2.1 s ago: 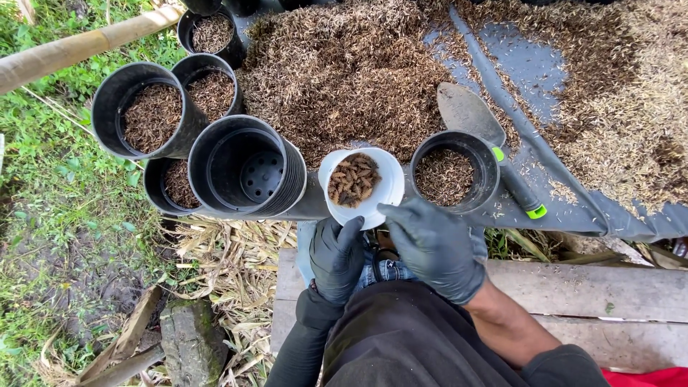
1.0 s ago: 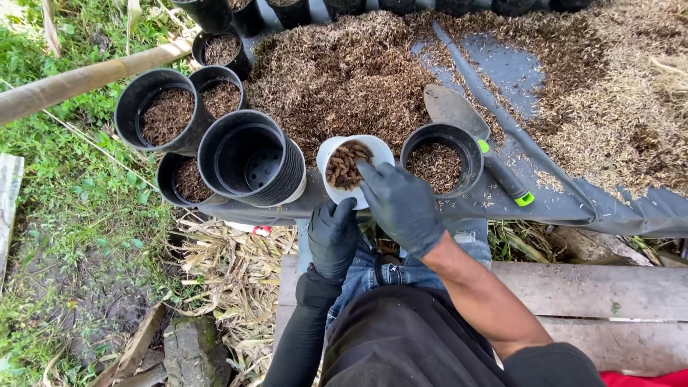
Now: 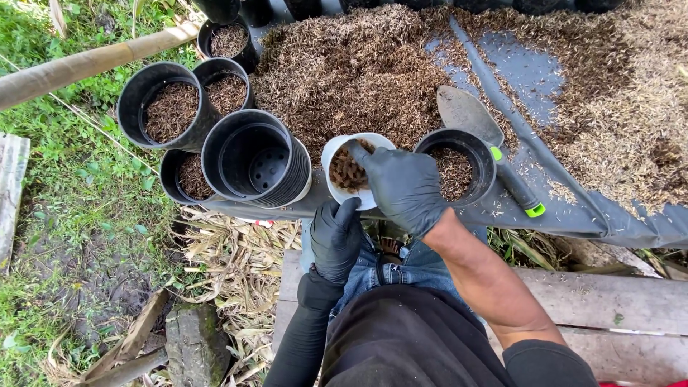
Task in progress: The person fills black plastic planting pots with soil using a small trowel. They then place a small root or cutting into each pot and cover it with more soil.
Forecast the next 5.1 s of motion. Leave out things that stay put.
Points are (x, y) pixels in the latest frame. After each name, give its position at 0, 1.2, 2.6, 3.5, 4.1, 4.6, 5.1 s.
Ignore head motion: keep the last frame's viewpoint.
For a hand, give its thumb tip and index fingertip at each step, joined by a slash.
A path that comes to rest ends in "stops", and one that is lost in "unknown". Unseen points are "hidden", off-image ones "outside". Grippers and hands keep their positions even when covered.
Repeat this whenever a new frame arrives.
right hand: (371, 169)/(358, 152) (374, 183)/(373, 183) (366, 171)/(363, 170) (350, 173)/(367, 173) (348, 172)/(351, 171) (373, 169)/(371, 171) (377, 173)/(370, 168)

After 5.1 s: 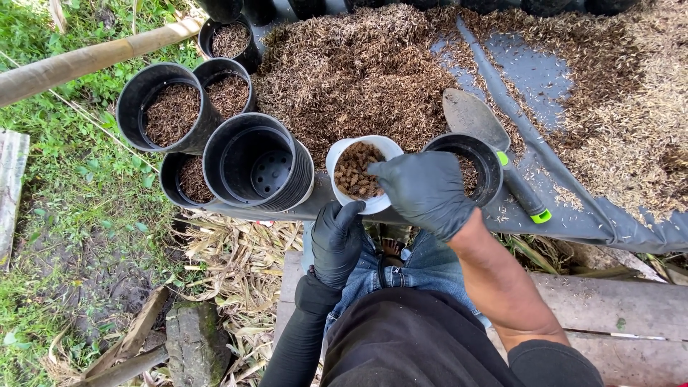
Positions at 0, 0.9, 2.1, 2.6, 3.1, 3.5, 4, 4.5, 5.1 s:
white plastic cup of root pieces: (362, 173) (361, 170) (361, 167) (358, 168) (354, 166) (347, 163) stops
small brown root piece: hidden hidden hidden hidden hidden (369, 177) (505, 166) (501, 167) (497, 182)
left hand: (353, 210)/(363, 203) (353, 208)/(362, 203) (355, 206)/(361, 201) (357, 211)/(359, 204) (355, 208)/(359, 201) (351, 200)/(350, 188) (356, 207)/(344, 188) (354, 200)/(347, 187) (459, 198)/(463, 174)
right hand: (382, 179)/(374, 173) (382, 171)/(383, 166) (391, 171)/(379, 155) (358, 191)/(353, 179) (356, 194)/(359, 181) (375, 179)/(369, 171) (502, 172)/(510, 159) (504, 175)/(512, 159) (497, 181)/(497, 170)

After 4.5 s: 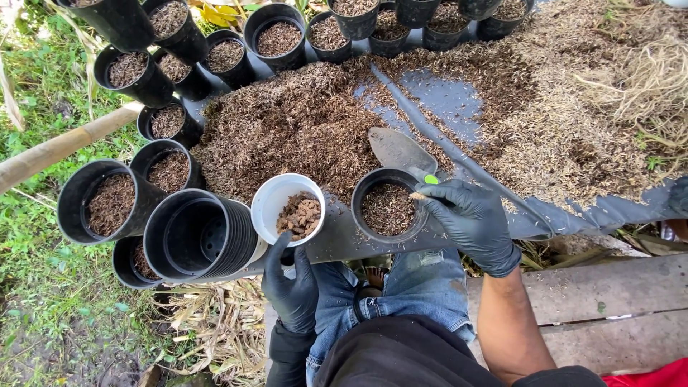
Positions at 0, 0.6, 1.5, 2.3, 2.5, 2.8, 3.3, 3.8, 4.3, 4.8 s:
small brown root piece: (416, 196) (404, 215) (399, 220) hidden hidden hidden hidden hidden hidden hidden
black plastic pot with soil: (390, 205) (390, 205) (390, 205) (382, 204) (384, 205) (385, 206) (379, 207) (374, 207) (370, 206) (369, 206)
left hand: (297, 249)/(286, 240) (384, 232)/(379, 211) (390, 220)/(389, 208) (401, 239)/(363, 201) (401, 238)/(367, 206) (401, 235)/(371, 212) (399, 239)/(360, 219) (399, 237)/(358, 222) (395, 232)/(353, 218) (394, 233)/(351, 220)
right hand: (421, 202)/(422, 188) (404, 214)/(401, 205) (406, 214)/(407, 210) (393, 204)/(399, 207) (396, 207)/(407, 210) (400, 207)/(412, 211) (392, 207)/(406, 212) (374, 206)/(384, 211) (380, 206)/(388, 210) (374, 204)/(384, 210)

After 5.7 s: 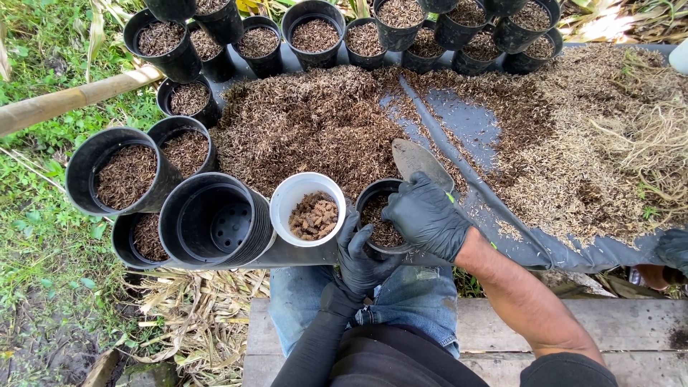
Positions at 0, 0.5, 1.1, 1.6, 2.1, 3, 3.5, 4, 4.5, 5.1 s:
trowel with black and green handle: (442, 185) (442, 185) (442, 185) (442, 185) (444, 196) (502, 179) (421, 162) (460, 166) (490, 208) (459, 208)
right hand: (391, 220)/(399, 223) (393, 219)/(399, 224) (393, 217)/(398, 223) (416, 194)/(411, 195) (446, 215)/(452, 191) (521, 195)/(520, 175) (416, 175)/(413, 157) (459, 184)/(454, 163) (489, 223)/(478, 199) (461, 215)/(492, 212)

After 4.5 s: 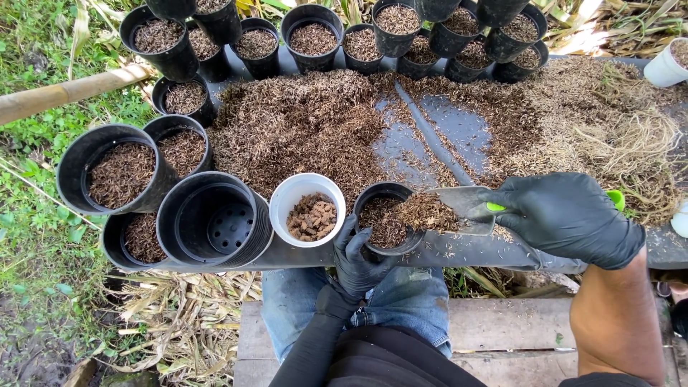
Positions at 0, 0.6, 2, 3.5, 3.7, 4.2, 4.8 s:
trowel with black and green handle: (489, 209) (464, 206) (462, 211) (461, 177) (484, 203) (475, 208) (443, 212)
right hand: (485, 223)/(474, 200) (460, 215)/(489, 213) (459, 194)/(489, 204) (468, 191)/(457, 173) (489, 215)/(477, 190) (466, 209)/(495, 199) (442, 204)/(475, 211)

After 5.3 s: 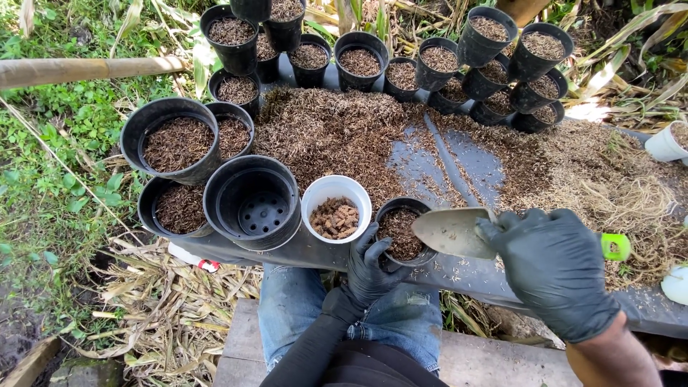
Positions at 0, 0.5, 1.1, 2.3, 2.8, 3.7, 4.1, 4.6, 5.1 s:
trowel with black and green handle: (487, 234) (473, 166) (450, 182) (476, 228) (480, 223) (476, 239) (473, 185) (440, 190) (499, 229)
right hand: (486, 227)/(507, 227) (467, 177)/(467, 165) (447, 199)/(445, 180) (474, 226)/(479, 222) (481, 216)/(499, 226) (479, 235)/(471, 233) (471, 203)/(467, 187) (437, 202)/(433, 184) (494, 238)/(492, 217)

